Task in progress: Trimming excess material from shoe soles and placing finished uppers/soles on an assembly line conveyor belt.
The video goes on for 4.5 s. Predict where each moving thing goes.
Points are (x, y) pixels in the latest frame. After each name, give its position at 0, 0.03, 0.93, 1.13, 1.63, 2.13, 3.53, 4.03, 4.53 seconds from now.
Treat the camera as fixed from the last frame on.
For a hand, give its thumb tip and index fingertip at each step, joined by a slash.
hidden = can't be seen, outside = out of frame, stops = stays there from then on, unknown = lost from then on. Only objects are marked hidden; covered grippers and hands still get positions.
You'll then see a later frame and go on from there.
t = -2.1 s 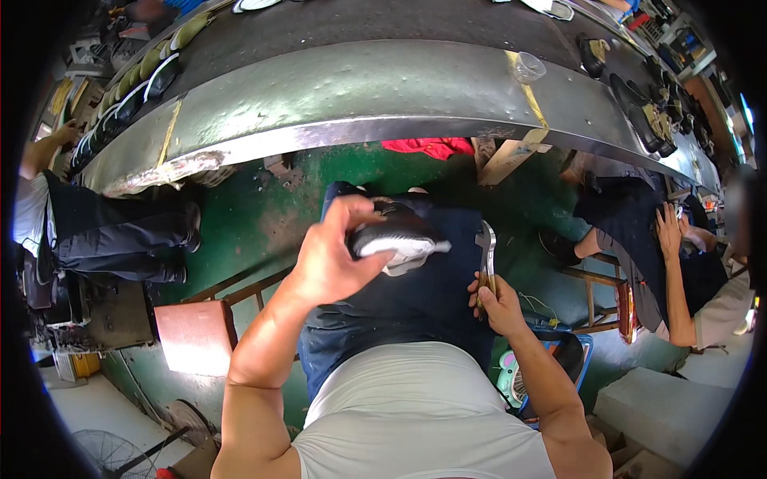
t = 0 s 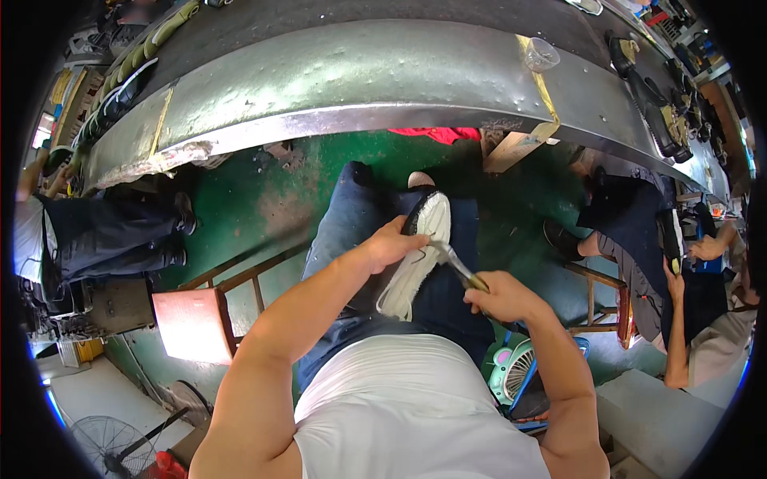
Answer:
metal lasting pliers: (461, 269) (456, 273) (448, 300) (451, 303) (451, 275) (463, 266) (460, 250) (461, 269) (459, 265)
black shoe with white sole: (413, 255) (413, 255) (426, 254) (424, 258) (419, 253) (278, 26) outside stops
black shoe with white sole: hidden hidden outside outside outside outside outside (317, 17) (326, 74)
black shoe with white sole: hidden hidden outside outside outside outside outside (273, 33) (258, 67)
left hand: (430, 238)/(419, 224) (431, 238)/(419, 225) (418, 270)/(396, 235) (409, 293)/(391, 251) (406, 295)/(388, 246) (252, 50)/(252, 39) outside (264, 75)/(246, 79) (364, 43)/(343, 25)
right hand: (465, 288)/(470, 294) (466, 299)/(470, 301) (461, 315)/(463, 311) (463, 325)/(468, 324) (455, 302)/(458, 301) (472, 279)/(460, 290) (472, 230)/(453, 247) (473, 272)/(453, 290) (468, 271)/(449, 284)

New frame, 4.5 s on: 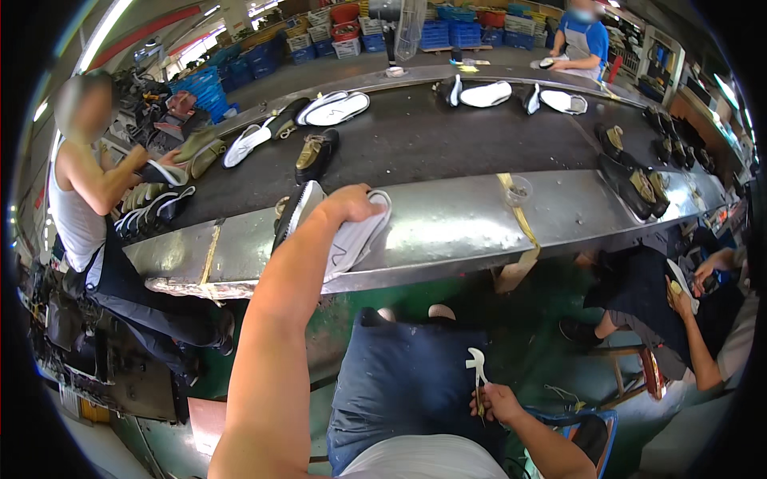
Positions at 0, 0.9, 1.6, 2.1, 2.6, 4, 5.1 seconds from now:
metal lasting pliers: (479, 378) (445, 389) (445, 371) (466, 350) (477, 357) (479, 374) (502, 374)
black shoe with white sole: (357, 236) (418, 385) (416, 379) (427, 373) (442, 373) (443, 369) (437, 357)
left hand: (384, 208)/(365, 189) (408, 362)/(406, 334) (407, 350)/(405, 331) (406, 366)/(404, 330) (420, 395)/(431, 357) (434, 380)/(442, 355) (410, 384)/(407, 340)
right hand: (487, 382)/(473, 396) (449, 406)/(441, 406) (460, 392)/(463, 385) (448, 380)/(462, 369) (467, 388)/(471, 377) (487, 396)/(491, 393) (497, 388)/(489, 394)

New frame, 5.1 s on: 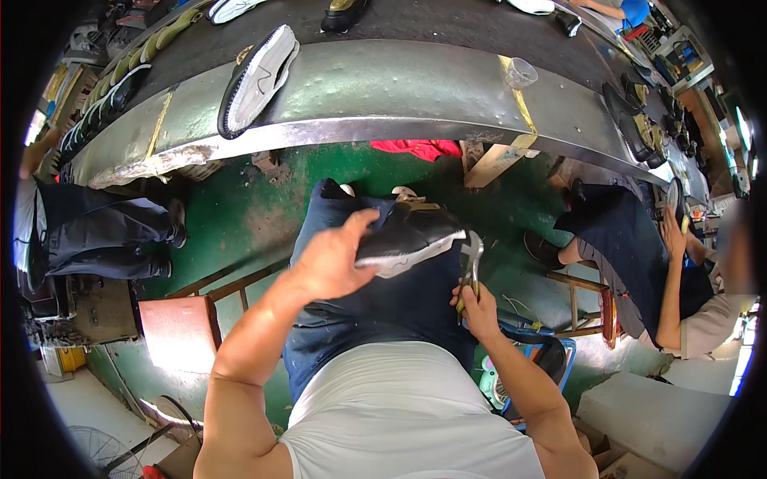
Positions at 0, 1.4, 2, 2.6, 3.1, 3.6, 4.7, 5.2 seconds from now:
metal lasting pliers: (471, 271) (418, 275) (430, 267) (453, 273) (437, 239) (436, 298) (427, 314) (425, 330)
black shoe with white sole: (407, 237) (401, 263) (405, 264) (406, 266) (406, 268) (408, 267) (410, 271) (416, 268)
left hand: (374, 268)/(374, 212) (390, 244)/(390, 236) (401, 249)/(393, 227) (402, 253)/(416, 234) (401, 258)/(386, 229) (415, 257)/(412, 247) (410, 263)/(403, 245) (404, 290)/(390, 249)
right hand: (465, 286)/(456, 292) (420, 294)/(424, 289) (427, 282)/(422, 287) (455, 293)/(445, 300) (441, 252)/(445, 266) (447, 314)/(447, 301) (438, 326)/(442, 317) (448, 337)/(450, 331)

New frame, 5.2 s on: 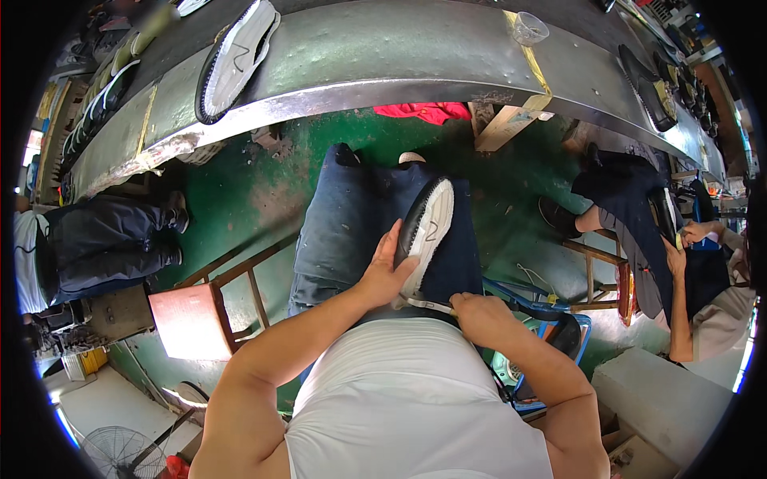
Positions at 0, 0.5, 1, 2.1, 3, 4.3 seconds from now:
metal lasting pliers: (434, 307) (433, 262) (453, 251) (457, 246) (434, 253) (415, 222)
black shoe with white sole: (423, 239) (411, 238) outside outside stops
black shoe with white sole: (237, 60) (237, 60) (237, 60) (243, 75) (387, 234) (386, 235)
left hand: (411, 264)/(395, 220) (396, 276)/(379, 231) outside (259, 12)/(263, 3) (384, 210)/(376, 162) (380, 202)/(387, 168)
right hand: (458, 313)/(461, 307) (440, 282)/(446, 282) (457, 262)/(449, 271) (462, 254)/(448, 263) (433, 286)/(431, 267) (420, 244)/(425, 234)

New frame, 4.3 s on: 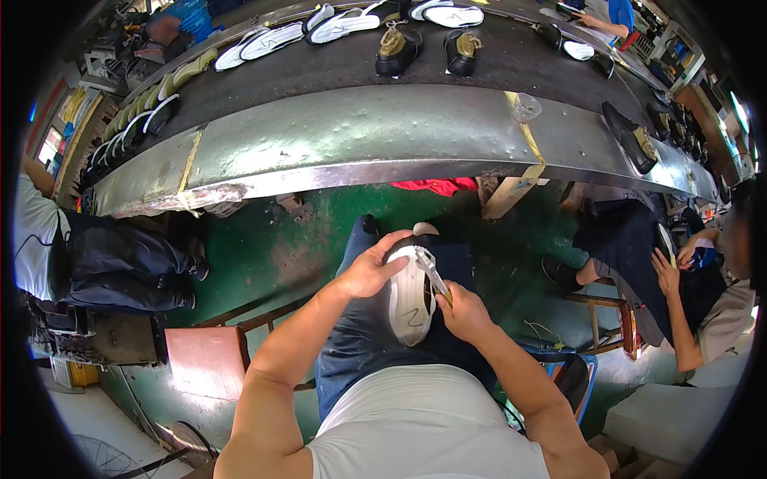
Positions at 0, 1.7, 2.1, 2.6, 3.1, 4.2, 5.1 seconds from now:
metal lasting pliers: (435, 279) (469, 159) (469, 159) (469, 159) (469, 159) hidden hidden
black shoe with white sole: (463, 50) (482, 51) (397, 86) (357, 124) (364, 128) (397, 54) (397, 54)
black shoe with white sole: (410, 291) (399, 247) (399, 247) (399, 247) (399, 247) (405, 242) (402, 285)
left hand: (407, 262)/(412, 234) (394, 256)/(395, 233) (386, 79)/(376, 89) (357, 145)/(353, 123) (343, 135)/(355, 128) (397, 213)/(389, 220) (392, 280)/(399, 265)
right hand: (440, 297)/(443, 289) (477, 49)/(485, 62) (427, 115)/(434, 93) (383, 172)/(380, 151) (353, 159)/(352, 126) (483, 177)/(477, 152) (481, 298)/(482, 297)

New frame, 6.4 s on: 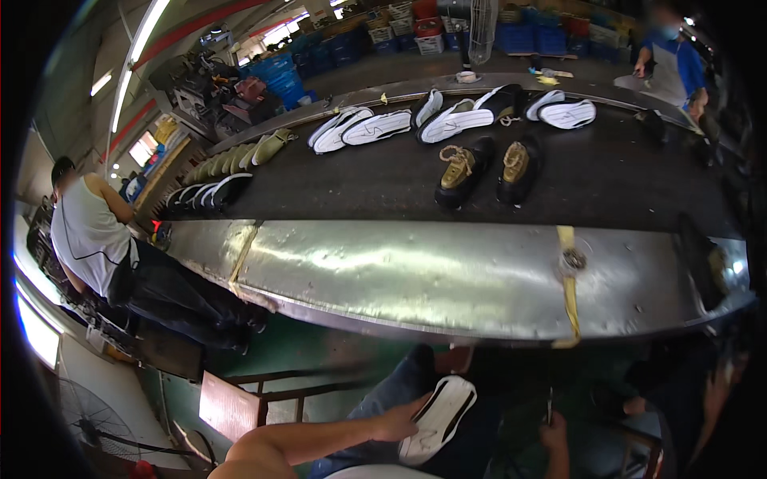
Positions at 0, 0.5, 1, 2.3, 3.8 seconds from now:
metal lasting pliers: (550, 410) (478, 464) (446, 470) (459, 433) (478, 451)
left hand: (416, 427)/(433, 392) (416, 442)/(448, 415) (418, 454)/(427, 414) (430, 427)/(440, 404) (428, 431)/(445, 394)
right hand: (541, 430)/(543, 418) outside/(474, 467) outside/(462, 471) (467, 445)/(476, 435) (478, 465)/(484, 456)

